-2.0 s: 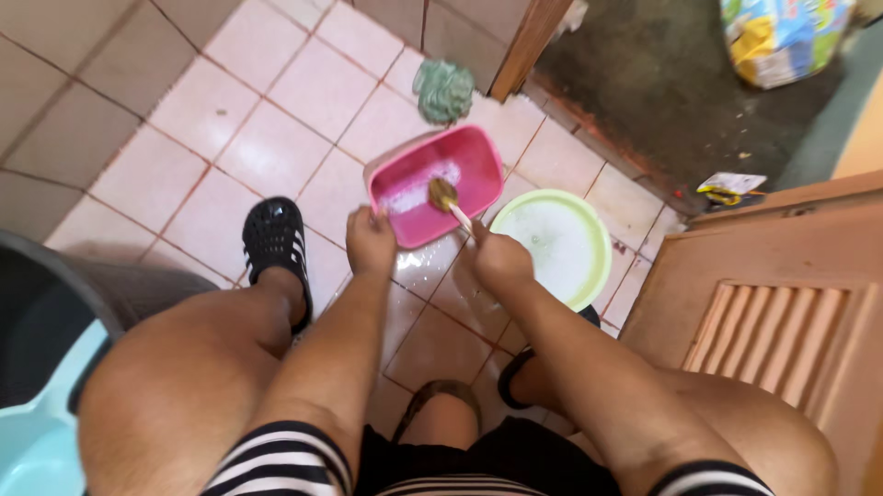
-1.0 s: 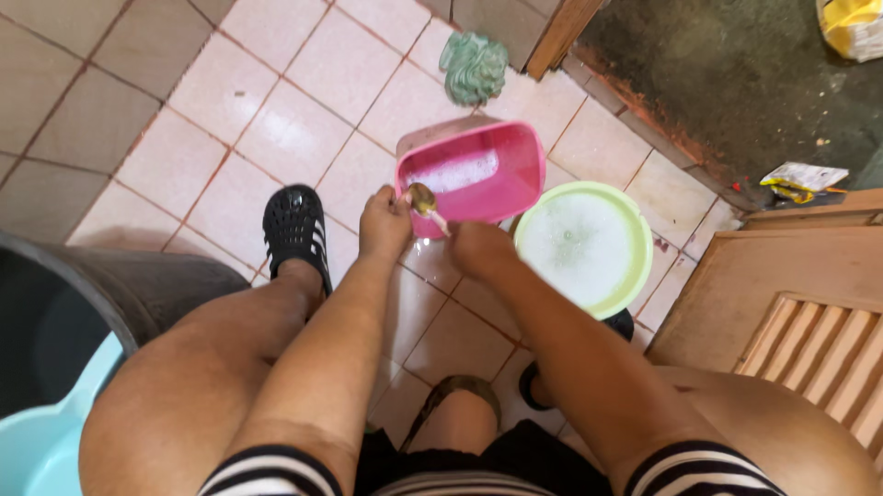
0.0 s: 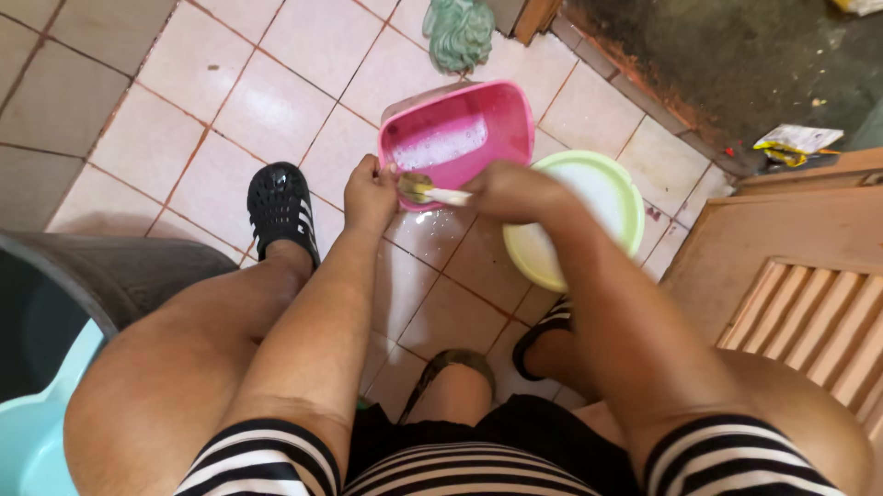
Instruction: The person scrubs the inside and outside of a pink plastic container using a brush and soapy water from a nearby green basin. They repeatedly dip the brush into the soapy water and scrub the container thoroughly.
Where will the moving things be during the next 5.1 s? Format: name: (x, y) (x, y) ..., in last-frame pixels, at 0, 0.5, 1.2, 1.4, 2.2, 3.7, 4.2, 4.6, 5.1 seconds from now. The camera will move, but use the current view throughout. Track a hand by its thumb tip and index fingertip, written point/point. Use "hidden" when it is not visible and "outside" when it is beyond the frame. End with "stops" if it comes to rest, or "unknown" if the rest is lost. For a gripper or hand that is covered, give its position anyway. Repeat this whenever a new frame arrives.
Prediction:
pink plastic container: (457, 142) (454, 150) (457, 138) (457, 136) (441, 120) (442, 187) (439, 208) (440, 217) (438, 203)
white-handled scrub brush: (436, 194) (490, 165) (435, 180) (506, 156) (430, 186) (411, 234) (411, 268) (403, 268) (400, 244)
left hand: (393, 170)/(389, 181) (393, 174)/(385, 187) (397, 168)/(394, 180) (396, 162)/(391, 177) (427, 198)/(447, 198) (373, 190)/(364, 193) (374, 229)/(368, 231) (380, 238)/(372, 241) (380, 232)/(376, 237)
right hand: (462, 213)/(461, 213) (502, 179)/(510, 178) (468, 202)/(461, 198) (539, 168)/(539, 169) (447, 199)/(453, 198) (443, 236)/(436, 240) (433, 302)/(435, 295) (410, 290)/(412, 288) (420, 260)/(416, 260)

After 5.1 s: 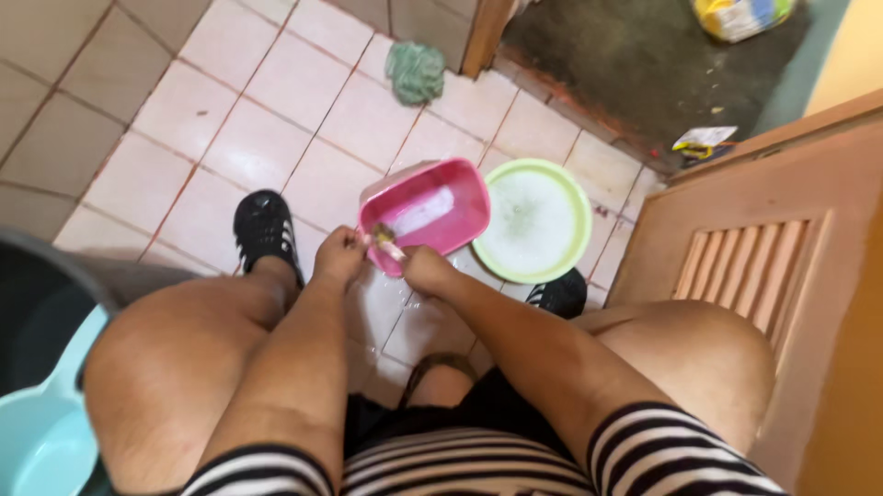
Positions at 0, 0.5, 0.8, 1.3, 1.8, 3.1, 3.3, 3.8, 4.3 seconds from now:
pink plastic container: (424, 212) (431, 193) (441, 187) (439, 200) (443, 199) (447, 190) (450, 190) (434, 195) (425, 215)
white-handled scrub brush: (392, 248) (423, 197) (436, 187) (428, 207) (459, 210) (482, 222) (463, 245) (475, 222) (461, 263)
left hand: (373, 241)/(369, 245) (380, 227)/(375, 232) (391, 218)/(388, 224) (390, 228)/(382, 234) (398, 236)/(391, 239) (414, 236)/(405, 239) (413, 236)/(403, 237) (382, 219)/(375, 214) (394, 206)/(389, 200)
right hand: (411, 261)/(407, 263) (428, 197)/(432, 201) (441, 197)/(439, 202) (432, 209)/(437, 219) (470, 221)/(471, 227) (494, 248)/(500, 250) (486, 263)/(496, 265) (492, 245)/(499, 245) (494, 286)/(493, 284)

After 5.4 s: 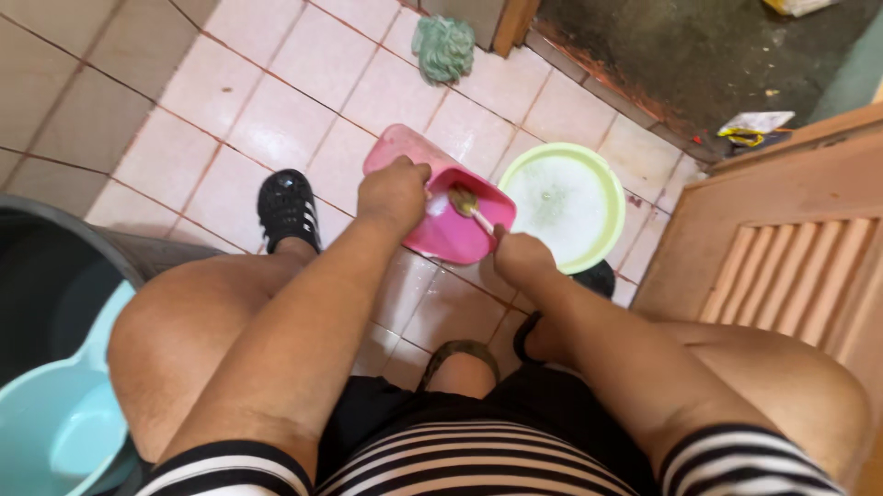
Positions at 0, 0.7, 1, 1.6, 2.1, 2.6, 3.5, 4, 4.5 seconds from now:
pink plastic container: (439, 197) (444, 195) (437, 200) (455, 247) (440, 228) (445, 223) (435, 200) (439, 206) (440, 207)
white-handled scrub brush: (477, 215) (456, 227) (500, 263) (526, 246) (518, 222) (507, 256) (549, 229) (462, 217) (479, 225)
left hand: (421, 193)/(425, 182) (426, 188)/(424, 178) (416, 187)/(413, 176) (404, 222)/(389, 212) (389, 201)/(375, 195) (395, 199)/(382, 194) (405, 190)/(395, 183) (394, 208)/(406, 205) (402, 227)/(418, 217)
right hand: (500, 243)/(504, 243) (480, 259)/(478, 248) (530, 274)/(517, 261) (568, 258)/(557, 245) (556, 242)/(547, 233) (541, 269)/(532, 268) (553, 260)/(551, 260) (494, 258)/(500, 233) (485, 266)/(487, 235)

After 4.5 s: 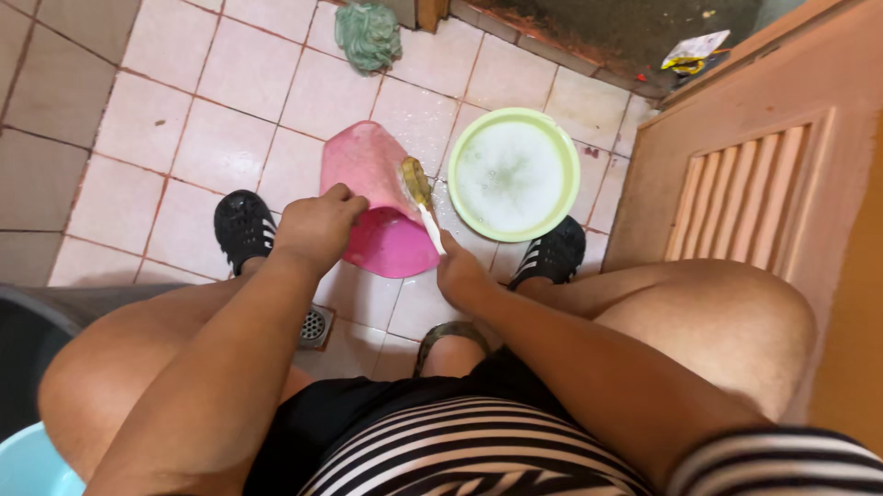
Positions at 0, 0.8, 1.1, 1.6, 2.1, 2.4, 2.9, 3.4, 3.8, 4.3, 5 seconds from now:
pink plastic container: (378, 198) (376, 210) (378, 200) (376, 209) (368, 186) (369, 188) (376, 190) (380, 197) (395, 195) (389, 201) (362, 191)
white-handled scrub brush: (425, 209) (441, 243) (425, 221) (424, 211) (400, 202) (398, 196) (404, 210) (401, 194) (411, 193) (413, 185) (417, 174)
left hand: (342, 225)/(358, 212) (342, 223)/(354, 218) (334, 218)/(345, 211) (326, 225)/(338, 218) (306, 193)/(320, 184) (314, 198)/(326, 189) (319, 200)/(331, 193) (340, 204)/(353, 197) (364, 214)/(377, 202) (357, 226)/(363, 206) (288, 196)/(300, 193)
right hand: (438, 249)/(436, 218) (453, 274)/(448, 251) (442, 262)/(441, 232) (444, 254)/(443, 226) (418, 249)/(418, 218) (429, 246)/(426, 219) (432, 261)/(427, 227) (429, 248)/(424, 214) (459, 257)/(440, 208) (446, 232)/(442, 203) (436, 213)/(433, 201)

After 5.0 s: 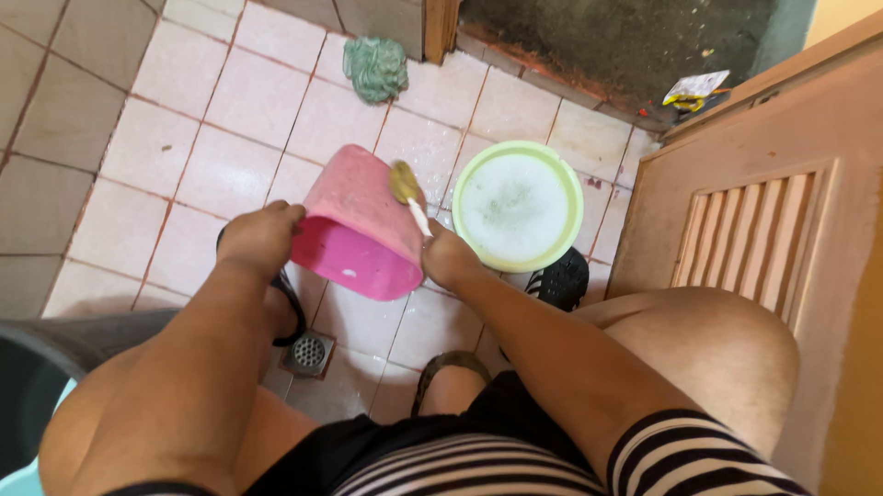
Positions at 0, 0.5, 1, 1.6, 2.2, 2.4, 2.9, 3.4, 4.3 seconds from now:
pink plastic container: (359, 223) (352, 211) (372, 176) (349, 177) (337, 188) (325, 185) (321, 179) (356, 209) (353, 213)
white-handled scrub brush: (414, 204) (421, 198) (442, 193) (494, 197) (372, 197) (373, 191) (374, 178) (391, 202) (411, 225)
left hand: (285, 230)/(298, 227) (292, 174)/(287, 165) (427, 251)/(419, 236) (352, 208)/(351, 202) (296, 191)/(299, 187) (268, 192)/(271, 189) (299, 178)/(302, 175) (303, 186)/(304, 182) (320, 209)/(327, 205)
right hand: (433, 243)/(430, 230) (443, 235)/(438, 221) (453, 225)/(447, 214) (501, 239)/(503, 224) (402, 251)/(403, 217) (403, 236)/(399, 207) (399, 227)/(387, 201) (421, 254)/(414, 224) (420, 262)/(412, 230)

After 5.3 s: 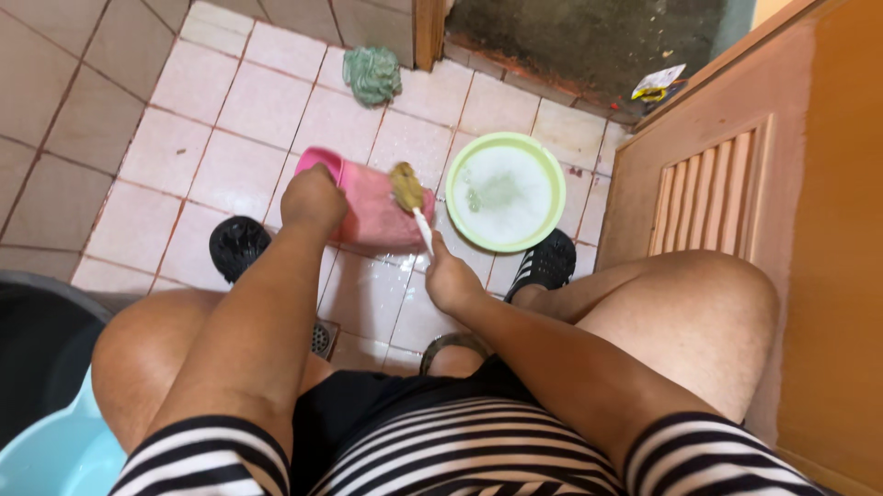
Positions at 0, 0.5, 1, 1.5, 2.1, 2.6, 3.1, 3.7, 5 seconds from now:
pink plastic container: (366, 203) (365, 190) (344, 190) (343, 188) (346, 184) (358, 180) (374, 188) (369, 182) (377, 179)
white-handled scrub brush: (417, 211) (394, 197) (370, 217) (399, 192) (392, 182) (487, 173) (466, 184) (385, 190) (403, 204)
left hand: (340, 193)/(326, 182) (332, 175)/(313, 167) (305, 173)/(303, 185) (310, 172)/(305, 175) (309, 166)/(308, 172) (328, 162)/(326, 169) (336, 167)/(337, 174) (325, 161)/(328, 167) (312, 178)/(321, 182)
right hand: (433, 262)/(437, 226) (410, 248)/(416, 217) (399, 267)/(398, 239) (418, 244)/(421, 212) (406, 233)/(411, 204) (489, 212)/(496, 197) (476, 217)/(470, 207) (404, 242)/(405, 214) (417, 249)/(419, 224)

